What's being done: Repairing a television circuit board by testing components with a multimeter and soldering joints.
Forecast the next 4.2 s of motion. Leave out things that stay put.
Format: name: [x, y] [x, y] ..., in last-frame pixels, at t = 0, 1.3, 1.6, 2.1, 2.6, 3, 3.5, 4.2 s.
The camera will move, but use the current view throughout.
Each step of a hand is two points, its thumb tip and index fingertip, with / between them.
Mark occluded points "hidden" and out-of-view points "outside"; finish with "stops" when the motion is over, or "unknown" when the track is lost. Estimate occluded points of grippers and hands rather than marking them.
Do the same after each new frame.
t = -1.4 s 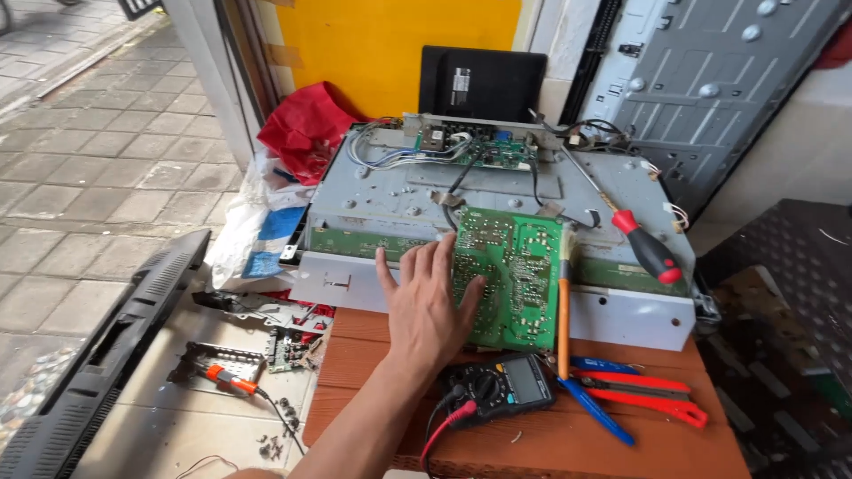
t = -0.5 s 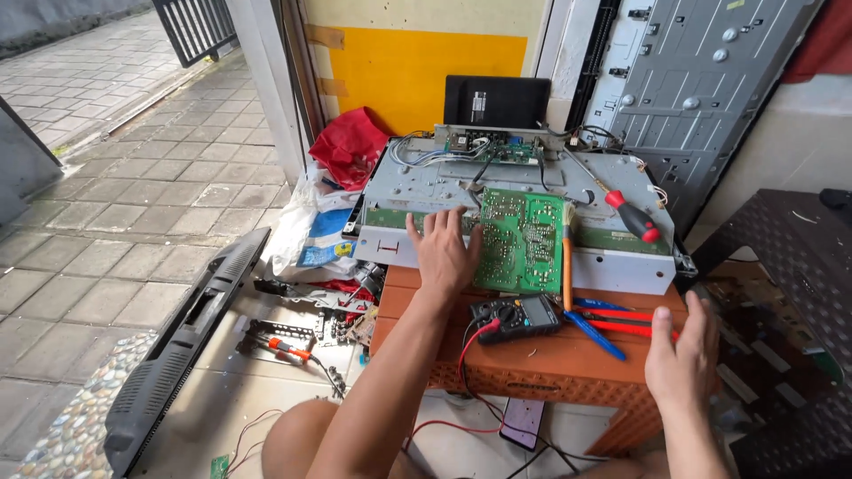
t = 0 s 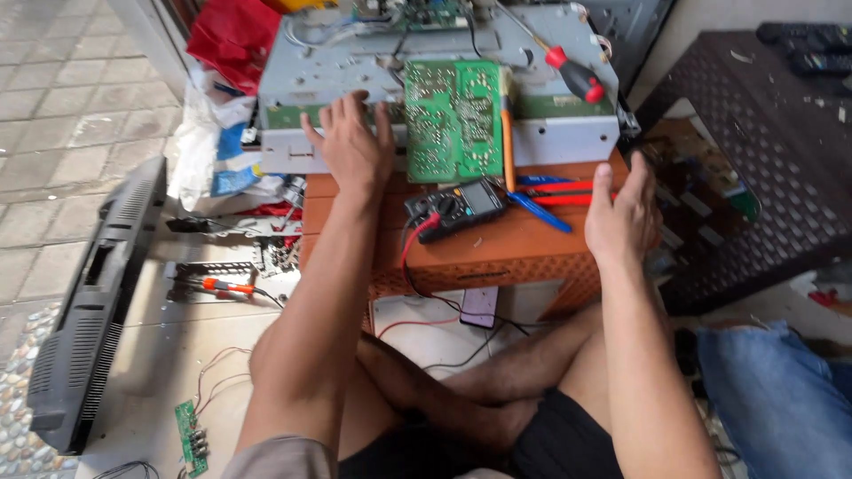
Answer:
blue-handled cutting pliers: [535, 200] [535, 200] [535, 200] [516, 187] [578, 168] [535, 158] [502, 148] [498, 147]
left hand: [382, 106]/[365, 95] [399, 106]/[386, 88] [401, 111]/[390, 88] [401, 109]/[388, 86] [400, 110]/[388, 87] [431, 130]/[414, 82] [438, 149]/[423, 96] [440, 151]/[427, 99]
right hand: [604, 168]/[634, 156] [504, 141]/[487, 119] [523, 134]/[497, 118] [522, 208]/[531, 182] [594, 180]/[600, 182] [529, 170]/[528, 121] [502, 157]/[499, 120] [497, 153]/[493, 130]

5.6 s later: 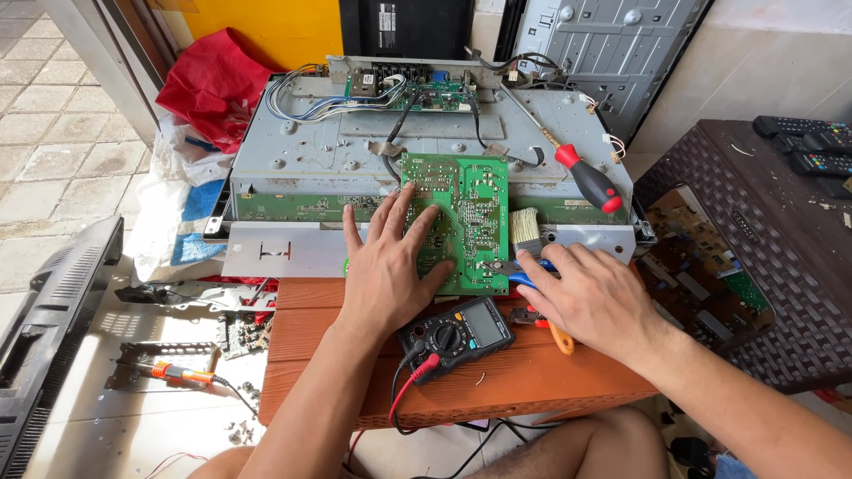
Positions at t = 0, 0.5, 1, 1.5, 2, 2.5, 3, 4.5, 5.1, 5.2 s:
blue-handled cutting pliers: [524, 271] [523, 277] [555, 259] [546, 215] [512, 188] [511, 194] [504, 198] [495, 207] stops
left hand: [448, 267]/[434, 209] [474, 282]/[485, 257] [435, 250]/[439, 245] [231, 419]/[176, 418] [450, 185]/[432, 139] [452, 194]/[430, 149] stops
right hand: [528, 285]/[523, 255] [524, 295]/[518, 261] [552, 276]/[550, 236] [551, 233]/[567, 214] [527, 203]/[539, 190] [532, 211]/[539, 192] [522, 215]/[537, 206] [515, 223]/[535, 221] [510, 228]/[527, 235] [518, 232]/[531, 233]

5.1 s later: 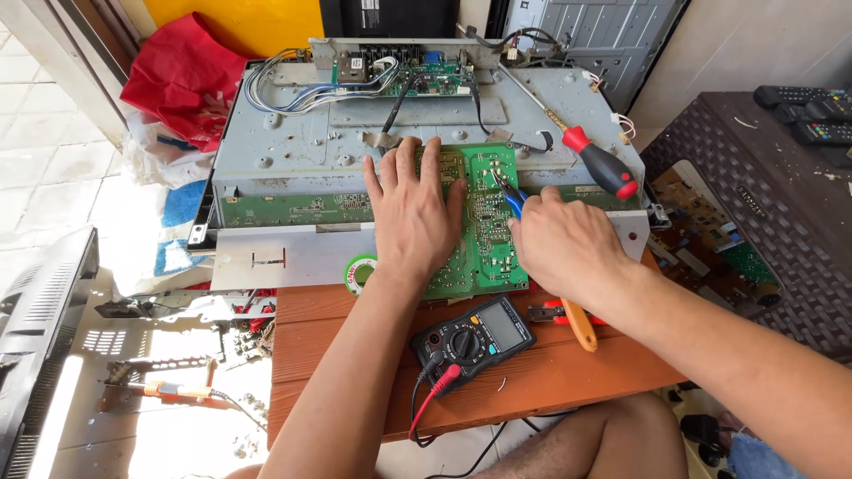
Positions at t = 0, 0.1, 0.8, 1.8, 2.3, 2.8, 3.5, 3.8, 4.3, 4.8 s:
blue-handled cutting pliers: [513, 198] [511, 197] [505, 199] [515, 189] [588, 256] [598, 267] [597, 281] [604, 272] stops
left hand: [462, 181]/[433, 140] [462, 182]/[433, 140] [461, 184]/[432, 141] [461, 183]/[432, 140] [435, 172]/[427, 130] [442, 172]/[426, 136] [438, 173]/[426, 141] [440, 173]/[427, 142] [440, 177]/[428, 140] [447, 171]/[407, 139]
right hand: [525, 219]/[542, 225] [533, 223]/[546, 223] [518, 218]/[533, 223] [519, 210]/[540, 223] [583, 274]/[607, 274] [594, 286]/[612, 277] [585, 297]/[587, 269] [563, 311]/[568, 276] [561, 316]/[565, 279] [568, 317]/[578, 276]

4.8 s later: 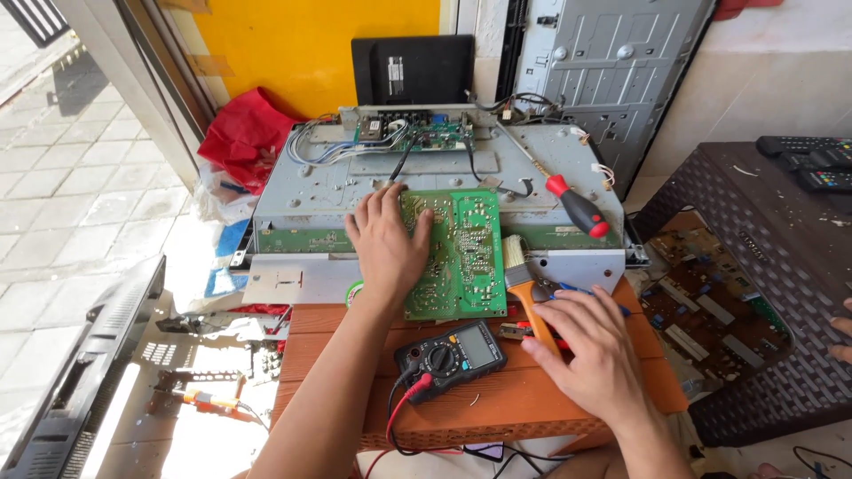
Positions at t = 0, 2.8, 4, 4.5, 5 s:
orange and black soldering iron: [200, 398] [173, 413] [597, 342] [571, 234] [557, 247]
green solder wire spool: [354, 294] [354, 294] [354, 294] [370, 315] [385, 247]
left hand: [428, 214]/[397, 188] [193, 422]/[203, 434] [501, 402]/[477, 381] [389, 323]/[371, 293] [394, 239]/[397, 239]
right hand: [524, 342]/[535, 307] [567, 350]/[569, 331] [595, 406]/[598, 375] [621, 246]/[594, 229] [600, 253]/[576, 237]

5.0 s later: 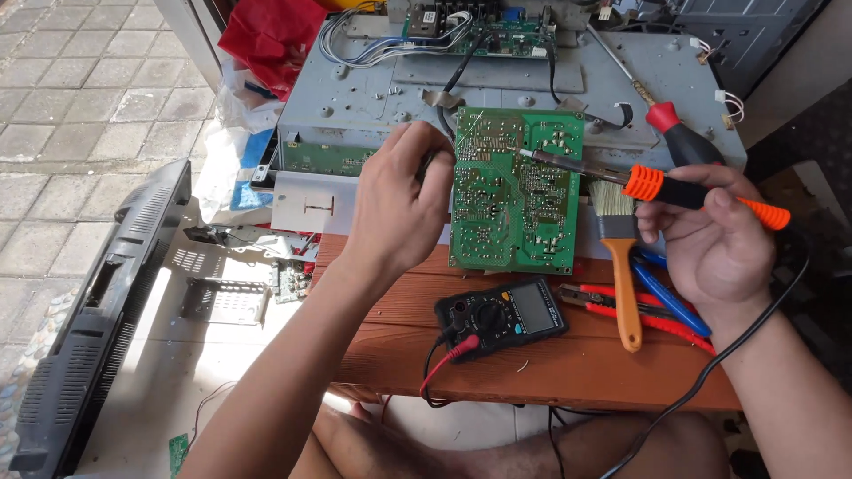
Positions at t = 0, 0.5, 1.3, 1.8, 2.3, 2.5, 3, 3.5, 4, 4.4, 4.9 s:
orange and black soldering iron: [655, 186] [650, 204] [632, 211] stops
green solder wire spool: [429, 166] [440, 220] [445, 229] stops
left hand: [444, 157]/[447, 158] [458, 209]/[452, 204] [460, 217]/[459, 206] [463, 217]/[455, 212] stops
right hand: [716, 200]/[685, 176] [702, 199]/[674, 195] [681, 200]/[654, 199] stops

